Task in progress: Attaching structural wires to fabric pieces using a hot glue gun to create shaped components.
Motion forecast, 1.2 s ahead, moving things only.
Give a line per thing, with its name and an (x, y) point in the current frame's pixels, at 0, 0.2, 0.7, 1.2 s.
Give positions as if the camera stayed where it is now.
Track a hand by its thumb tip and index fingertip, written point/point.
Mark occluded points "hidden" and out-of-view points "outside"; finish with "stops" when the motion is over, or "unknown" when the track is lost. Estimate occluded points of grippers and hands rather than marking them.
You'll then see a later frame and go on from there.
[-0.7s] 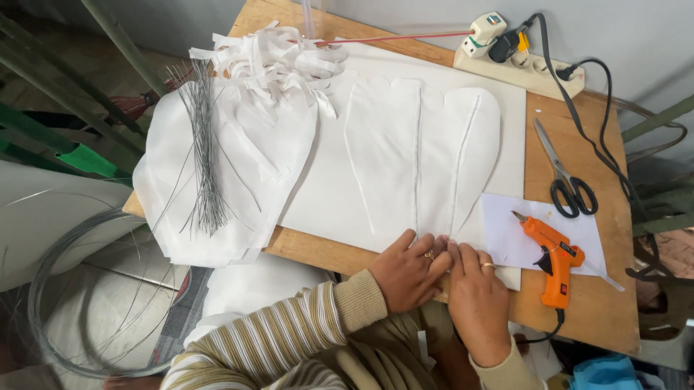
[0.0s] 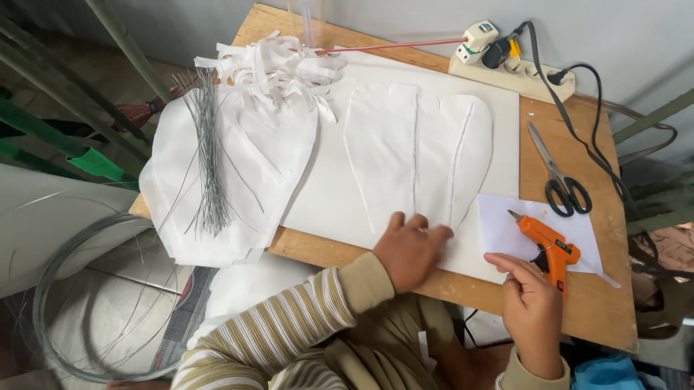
left hand: (434, 253)/(446, 233) (424, 243)/(446, 232) (456, 271)/(444, 247) (420, 258)/(402, 258)
right hand: (517, 280)/(488, 258) (520, 282)/(492, 261) (509, 282)/(483, 264) (391, 334)/(391, 332)

